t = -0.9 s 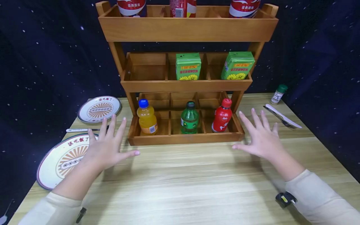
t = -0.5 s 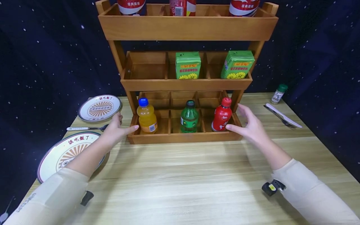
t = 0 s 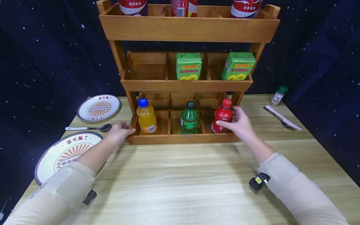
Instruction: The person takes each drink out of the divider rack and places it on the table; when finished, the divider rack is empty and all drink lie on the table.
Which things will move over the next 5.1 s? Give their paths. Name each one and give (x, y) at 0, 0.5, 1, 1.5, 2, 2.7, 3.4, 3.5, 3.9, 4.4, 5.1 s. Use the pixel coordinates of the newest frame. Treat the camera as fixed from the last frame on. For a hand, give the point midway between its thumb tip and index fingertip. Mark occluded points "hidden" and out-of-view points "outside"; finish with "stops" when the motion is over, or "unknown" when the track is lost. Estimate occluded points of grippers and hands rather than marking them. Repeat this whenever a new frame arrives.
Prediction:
red drink bottle: (222, 117) (223, 117) (223, 117) (229, 113) (263, 104) (259, 118) (264, 114) stops
green soda bottle: (190, 119) (190, 119) (190, 119) (190, 119) (190, 119) (190, 119) (190, 119) (190, 119) (189, 119) (190, 119) (250, 116)
right hand: (219, 114) (216, 116) (217, 116) (223, 110) (255, 101) (254, 113) (229, 104) (213, 109) (186, 120) (185, 119) (244, 114)

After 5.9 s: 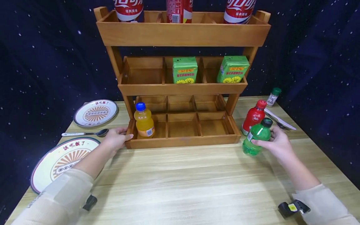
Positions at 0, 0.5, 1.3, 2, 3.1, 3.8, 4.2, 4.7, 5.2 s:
orange soda bottle with blue cap: (144, 121) (144, 121) (144, 121) (144, 120) (228, 138) (231, 138) stops
right hand: (253, 133) (256, 112) (147, 118) (141, 119) (224, 133) (230, 123) (242, 72) (230, 67) (234, 67)

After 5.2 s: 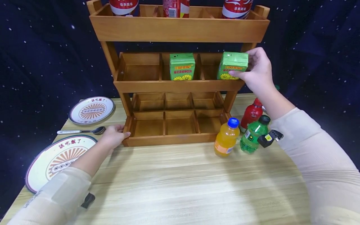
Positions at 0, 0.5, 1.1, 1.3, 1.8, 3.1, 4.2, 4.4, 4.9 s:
green tea carton: (233, 66) (229, 84) (192, 144) (193, 144) (198, 144) stops
green tea carton: (182, 67) (182, 67) (182, 67) (182, 67) (182, 67) (182, 67) (167, 144) (165, 151) (165, 150)
right hand: (232, 63) (230, 81) (190, 139) (191, 138) (197, 136) (177, 68) (163, 140) (161, 148) (161, 146)

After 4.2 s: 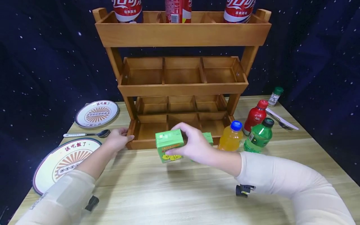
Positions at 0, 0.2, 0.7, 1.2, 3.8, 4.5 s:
green tea carton: (170, 146) (168, 153) (168, 152) (170, 150) stops
red cola can: (239, 11) (239, 11) (239, 11) (239, 11) (178, 101) (131, 162)
right hand: (166, 142) (164, 150) (164, 148) (168, 141) (169, 107) (129, 158)

